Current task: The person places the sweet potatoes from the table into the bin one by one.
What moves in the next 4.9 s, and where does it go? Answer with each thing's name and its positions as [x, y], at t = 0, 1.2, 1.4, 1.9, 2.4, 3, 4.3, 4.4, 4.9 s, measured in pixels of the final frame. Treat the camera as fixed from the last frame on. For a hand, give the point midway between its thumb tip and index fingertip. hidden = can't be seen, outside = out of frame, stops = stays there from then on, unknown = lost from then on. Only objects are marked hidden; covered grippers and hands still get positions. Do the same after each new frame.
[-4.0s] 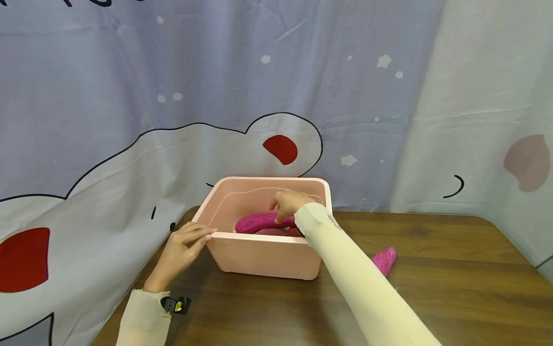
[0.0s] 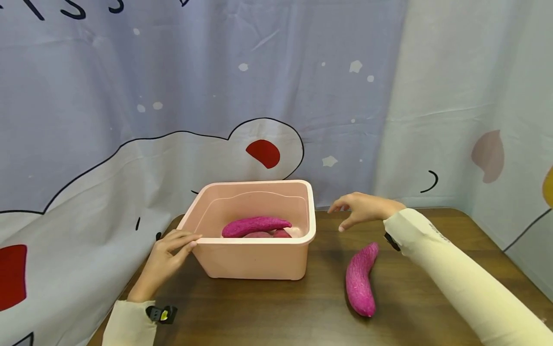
long magenta sweet potato: [359, 279] [359, 279] [359, 280] [357, 282] [356, 281] [356, 281] [346, 256] [346, 255] [346, 247]
right hand: [333, 222] [352, 266] [354, 270] [355, 272] [356, 273] [356, 272] [347, 249] [347, 249] [345, 243]

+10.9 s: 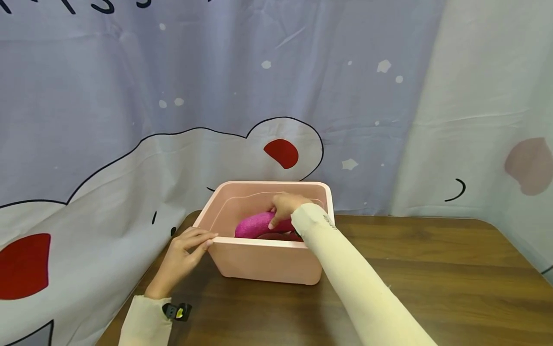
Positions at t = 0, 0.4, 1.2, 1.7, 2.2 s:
long magenta sweet potato: [264, 224] [266, 230] [268, 235] stops
right hand: [268, 220] [269, 224] [272, 223] [275, 212] [279, 201]

